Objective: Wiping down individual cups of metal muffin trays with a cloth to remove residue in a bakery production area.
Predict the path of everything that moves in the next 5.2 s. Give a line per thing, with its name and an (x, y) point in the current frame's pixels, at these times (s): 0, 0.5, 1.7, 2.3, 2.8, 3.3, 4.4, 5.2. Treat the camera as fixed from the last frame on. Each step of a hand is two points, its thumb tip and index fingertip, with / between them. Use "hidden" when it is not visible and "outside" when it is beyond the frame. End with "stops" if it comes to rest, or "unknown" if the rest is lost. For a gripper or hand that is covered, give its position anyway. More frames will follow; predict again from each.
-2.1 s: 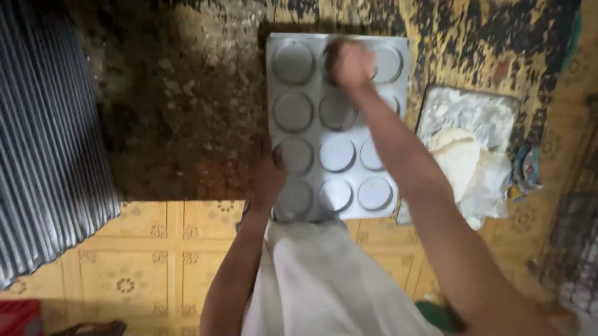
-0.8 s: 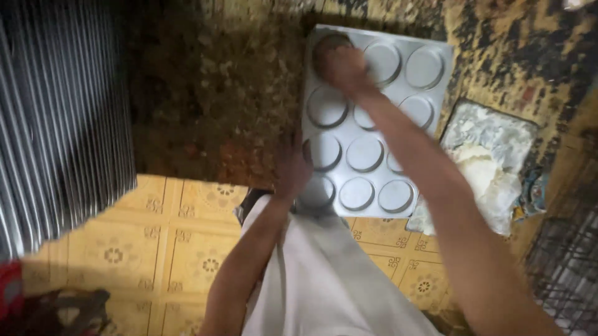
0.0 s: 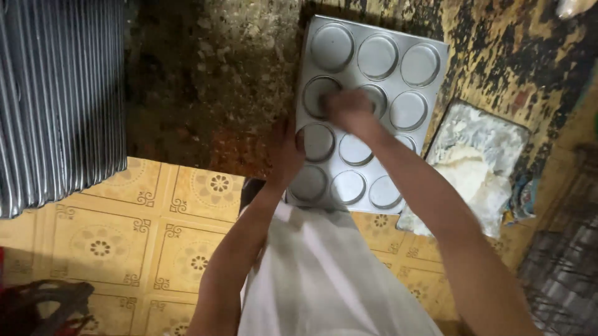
dark wiping cloth: (326, 99) (328, 100) (407, 99) (419, 113) (405, 147) (356, 139) (307, 141) (305, 184)
twelve-cup metal muffin tray: (363, 121) (365, 122) (371, 116) (385, 129) (373, 126) (365, 116) (357, 129) (358, 131)
left hand: (303, 127)/(296, 109) (302, 131)/(294, 114) (308, 127)/(300, 109) (328, 135)/(319, 116) (311, 136)/(302, 118) (301, 129)/(292, 113) (294, 153)/(288, 134) (290, 161)/(286, 139)
right hand: (305, 88)/(316, 94) (328, 113)/(329, 112) (403, 113)/(402, 115) (408, 123)/(410, 126) (403, 157)/(404, 154) (349, 150)/(353, 145) (309, 150)/(312, 150) (315, 184)/(318, 180)

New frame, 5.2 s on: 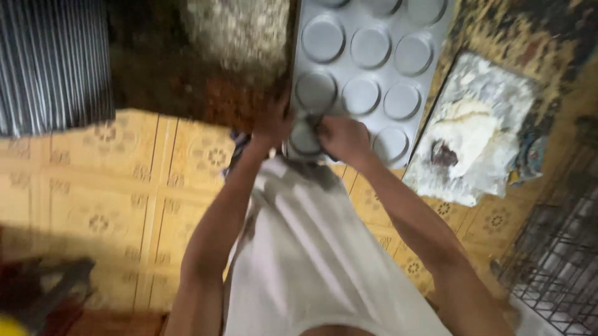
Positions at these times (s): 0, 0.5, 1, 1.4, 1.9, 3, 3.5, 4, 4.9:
dark wiping cloth: (311, 128) (316, 126) (332, 129) (352, 127) (398, 140) (381, 146) (417, 138) (394, 121) (354, 124)
twelve-cup metal muffin tray: (367, 69) (378, 70) (363, 61) (374, 60) (381, 67) (379, 59) (410, 64) (468, 44) outside
left hand: (295, 106)/(290, 82) (304, 101)/(298, 78) (294, 96)/(288, 71) (303, 97)/(296, 72) (316, 88)/(307, 70) (307, 77)/(301, 59) (350, 92)/(333, 68) (397, 128)/(439, 90) unknown
right hand: (322, 127)/(325, 124) (313, 132)/(311, 134) (334, 139)/(336, 137) (354, 130)/(358, 128) (394, 145)/(396, 147) (387, 137)/(387, 141) (429, 135)/(423, 133) (396, 119)/(397, 121) (366, 106)/(374, 115)

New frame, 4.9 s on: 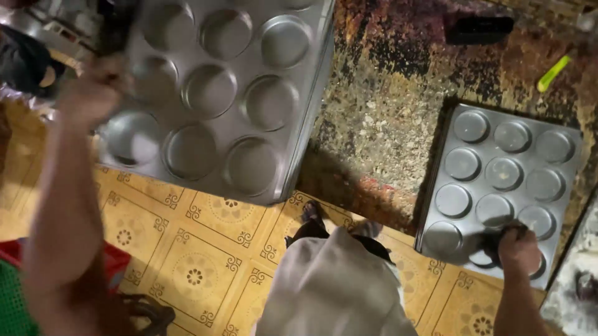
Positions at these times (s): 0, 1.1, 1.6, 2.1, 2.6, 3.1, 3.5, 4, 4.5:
dark wiping cloth: (498, 242) outside (455, 141) (456, 135) (476, 185) (532, 224) (507, 261) (564, 269) (563, 257)
twelve-cup metal muffin tray: (217, 63) hidden hidden hidden hidden hidden hidden (333, 162) (333, 162)
twelve-cup metal muffin tray: (499, 190) (488, 191) (485, 195) (488, 197) (477, 193) (492, 192) (486, 187) (504, 182) (441, 105)
left hand: (125, 72)/(119, 60) (471, 208)/(461, 184) (465, 196)/(453, 199) (454, 188)/(448, 171) (452, 187)/(442, 181) (497, 203)/(483, 197) (477, 200)/(470, 189) (481, 190)/(471, 166) (469, 189)/(487, 170)
right hand: (514, 229)/(519, 238) outside (462, 154)/(462, 143) (459, 142)/(459, 139) (483, 192)/(482, 192) (527, 236)/(529, 240) (508, 275)/(512, 274) (576, 270)/(573, 272) (577, 257)/(579, 258)

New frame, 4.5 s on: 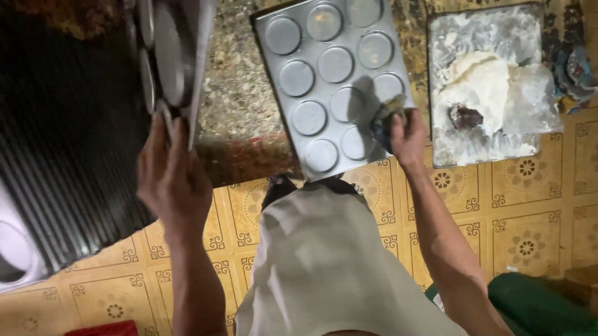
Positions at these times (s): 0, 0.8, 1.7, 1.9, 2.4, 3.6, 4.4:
dark wiping cloth: (387, 121) (449, 85) (419, 72) outside outside (328, 6) (291, 22)
twelve-cup metal muffin tray: (173, 51) (350, 76) (346, 68) (354, 67) (359, 54) (343, 64) (336, 67)
left hand: (188, 147)/(180, 121) (295, 102)/(278, 110) (294, 92)/(279, 81) (304, 87)/(285, 74) (310, 73)/(292, 60) (295, 90)/(279, 82) (290, 96)/(273, 88)
right hand: (395, 115)/(399, 114) (462, 76)/(456, 80) (427, 60)/(433, 65) (407, 4)/outside outside (328, 13)/(336, 9) (302, 33)/(306, 32)

